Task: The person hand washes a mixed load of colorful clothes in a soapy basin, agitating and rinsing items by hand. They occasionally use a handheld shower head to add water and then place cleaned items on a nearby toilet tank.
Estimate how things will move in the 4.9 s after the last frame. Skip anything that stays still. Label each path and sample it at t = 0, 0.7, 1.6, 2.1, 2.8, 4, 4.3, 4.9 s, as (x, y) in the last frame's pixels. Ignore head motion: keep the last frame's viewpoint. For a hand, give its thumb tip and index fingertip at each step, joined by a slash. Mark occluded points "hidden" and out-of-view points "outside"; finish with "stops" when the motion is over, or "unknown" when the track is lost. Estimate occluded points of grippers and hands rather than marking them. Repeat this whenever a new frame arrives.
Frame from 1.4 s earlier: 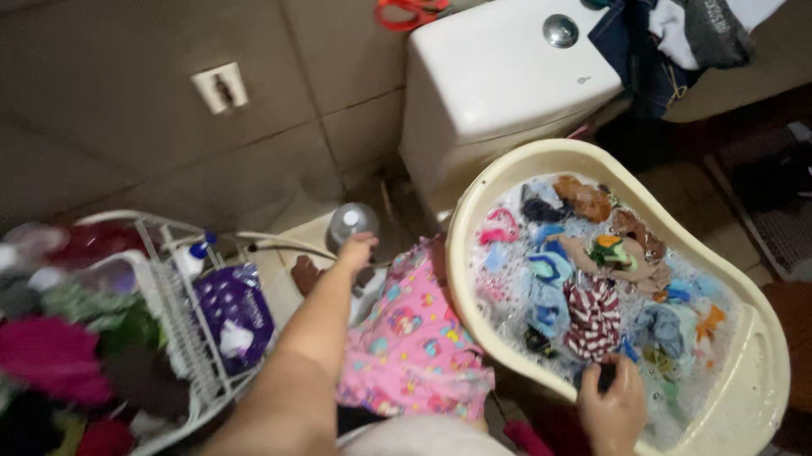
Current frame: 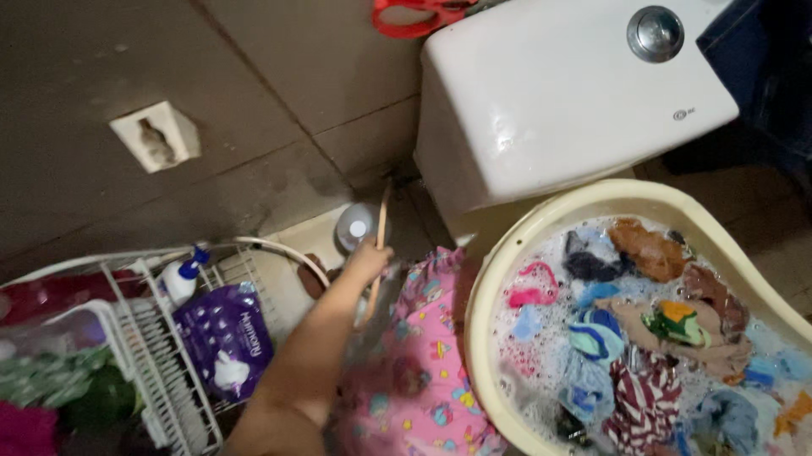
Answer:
white handheld sprayer with hose: (379, 253) (319, 231) (253, 276) (303, 264) (316, 370) outside outside outside
left hand: (391, 253)/(384, 250) (320, 239)/(310, 238) (407, 331)/(423, 310) (205, 196)/(222, 192) (235, 246)/(249, 237) (428, 417)/(439, 387) outside/(633, 451) (643, 446)/(607, 418)

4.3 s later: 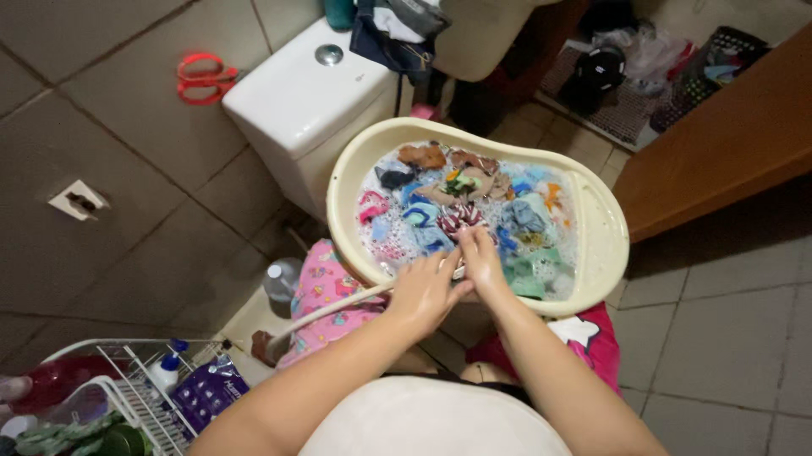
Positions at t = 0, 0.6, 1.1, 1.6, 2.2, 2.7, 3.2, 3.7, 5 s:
white handheld sprayer with hose: (454, 271) (479, 264) (462, 241) (467, 242) (459, 249) (464, 219) (501, 240) (479, 205) (455, 203)
left hand: (463, 285)/(451, 256) (481, 262)/(467, 268) (469, 240)/(455, 243) (465, 241)/(457, 234) (451, 253)/(452, 244) (459, 224)/(455, 221) (498, 241)/(496, 236) (474, 209)/(474, 205) (447, 203)/(447, 200)
right hand: (469, 232)/(465, 236) (510, 261)/(512, 258) (506, 265)/(509, 256) (506, 265)/(510, 256) (502, 266)/(509, 256) (502, 268)/(512, 260) (494, 268)/(539, 225) (494, 246)/(499, 203) (488, 245)/(492, 227)

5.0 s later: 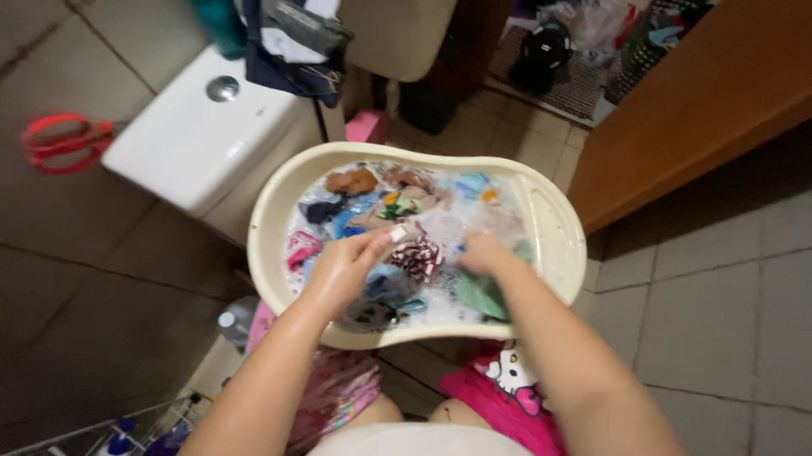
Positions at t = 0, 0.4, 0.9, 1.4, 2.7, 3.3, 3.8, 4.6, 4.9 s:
white handheld sprayer with hose: (395, 236) (305, 235) (302, 260) (319, 252) (351, 231) (348, 232) (331, 228) (331, 233) (333, 226)
bright blue garment: (355, 218) (355, 218) (355, 218) (355, 218) (355, 218) (358, 205) (379, 203) (366, 216) (420, 243)
beige garment: (400, 209) (400, 209) (400, 209) (400, 209) (422, 203) (433, 223) stops
left hand: (383, 239)/(387, 232) (298, 242)/(299, 238) (290, 260)/(296, 259) (310, 253)/(315, 251) (336, 235)/(343, 230) (331, 236)/(336, 237) (317, 231)/(323, 245) (319, 233)/(328, 246) (318, 229)/(328, 235)
right hand: (448, 261)/(452, 240) (367, 314)/(346, 271) (358, 271)/(364, 250) (467, 288)/(494, 275) (424, 200)/(440, 195) (370, 249)/(383, 232) (387, 198)/(398, 188) (380, 242)/(386, 206) (439, 270)/(429, 220)

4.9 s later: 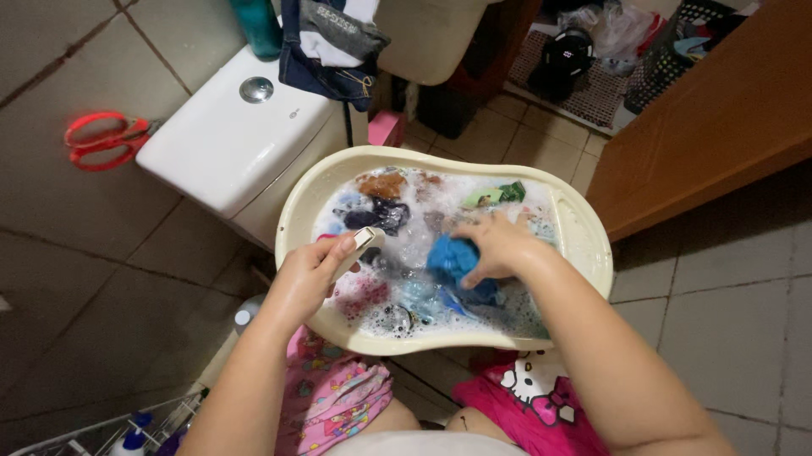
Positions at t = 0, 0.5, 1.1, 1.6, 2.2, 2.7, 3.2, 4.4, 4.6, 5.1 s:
white handheld sprayer with hose: (363, 239) (352, 243) (338, 233) (341, 240) (331, 240) (341, 253) (343, 264) (333, 237) (334, 234) (346, 224)
black garment with pink trim: (398, 319) (398, 319) (398, 319) (398, 319) (398, 319) (398, 319) hidden (401, 237) (387, 234) (378, 232)
bright blue garment: (454, 261) (428, 305) stops
dark navy garment: (381, 217) (381, 217) (410, 206) (422, 245) (422, 245) hidden hidden hidden hidden hidden
hot pink garment: (328, 242) (328, 242) (328, 242) (328, 242) (374, 261) (424, 230) stops
orange-brown garment: (381, 185) (381, 185) (393, 239) (341, 210) stops
left hand: (349, 242)/(356, 248) (340, 247)/(347, 249) (325, 240)/(338, 241) (328, 248)/(336, 251) (315, 247)/(330, 251) (328, 253)/(340, 268) (331, 266)/(336, 268) (319, 240)/(333, 248) (321, 240)/(333, 246) (333, 235)/(343, 235)
right hand: (464, 287)/(453, 235) (379, 257)/(382, 228) (423, 240)/(432, 201) (369, 311)/(351, 278) (403, 262)/(389, 242) (419, 313)/(391, 254) (369, 285)/(353, 252) (411, 256)/(431, 201) (401, 277)/(395, 212) (378, 251)/(370, 223)

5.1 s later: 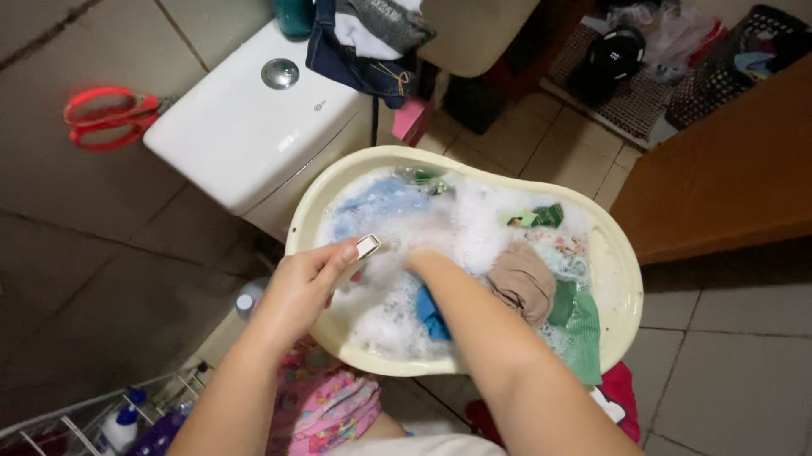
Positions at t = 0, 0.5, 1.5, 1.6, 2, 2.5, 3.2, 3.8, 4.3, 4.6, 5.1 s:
white handheld sprayer with hose: (365, 247) (376, 289) (370, 294) (354, 308) (151, 346) outside outside stops
black garment with pink trim: (396, 248) (388, 245) (388, 245) (388, 245) (388, 245) (388, 245) (402, 235) (432, 278) (445, 261) (441, 286) (446, 288)
left hand: (350, 255)/(360, 252) (358, 270)/(367, 281) (353, 275)/(360, 277) (349, 283)/(352, 272) (218, 314)/(209, 285) outside (392, 277)/(401, 250) (423, 269)/(423, 223) (455, 239)/(435, 201) (392, 272)/(367, 254) (394, 293)/(397, 283)
right hand: (392, 256)/(386, 226) (558, 226)/(532, 222) (382, 344)/(379, 337) (397, 344)/(391, 335) (421, 328)/(414, 322) (422, 317)/(415, 311) (428, 274)/(436, 259) (480, 226)/(488, 216) (470, 277)/(473, 264) (505, 271)/(514, 251) (433, 284)/(431, 274)

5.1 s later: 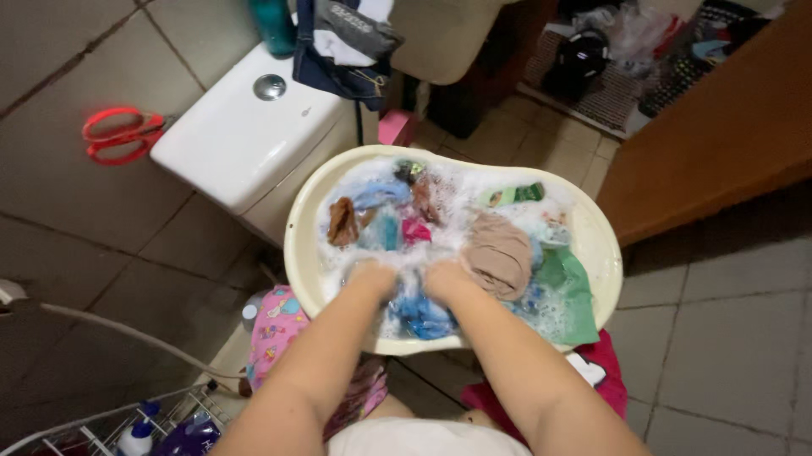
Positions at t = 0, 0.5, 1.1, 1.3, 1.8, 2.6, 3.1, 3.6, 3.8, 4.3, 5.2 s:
black garment with pink trim: (421, 255) (423, 249) (449, 227) (441, 217) (450, 237) (426, 239) (209, 92) (194, 116) stops
reddish-brown garment: (426, 199) (426, 199) (426, 199) (426, 199) (426, 199) (426, 199) (426, 199) (427, 194) (437, 194) (436, 232) (454, 165)
left hand: (387, 285)/(390, 277) (451, 204)/(441, 188) (433, 275)/(413, 209) (430, 238)/(427, 208) (464, 258)/(418, 166) (459, 244)/(438, 225) (273, 132)/(222, 80) (417, 225)/(403, 181) (421, 185)/(419, 164) (422, 258)/(425, 248) (379, 129)/(391, 130)
right hand: (424, 276)/(423, 267) (434, 262)/(437, 200) (467, 216)/(468, 188) (456, 243)/(472, 176) (437, 272)/(438, 232) (403, 271)/(405, 237) (449, 216)/(449, 201) (438, 169)/(437, 171) (477, 145)/(473, 148) (472, 242)/(480, 225) (456, 211)/(452, 177)

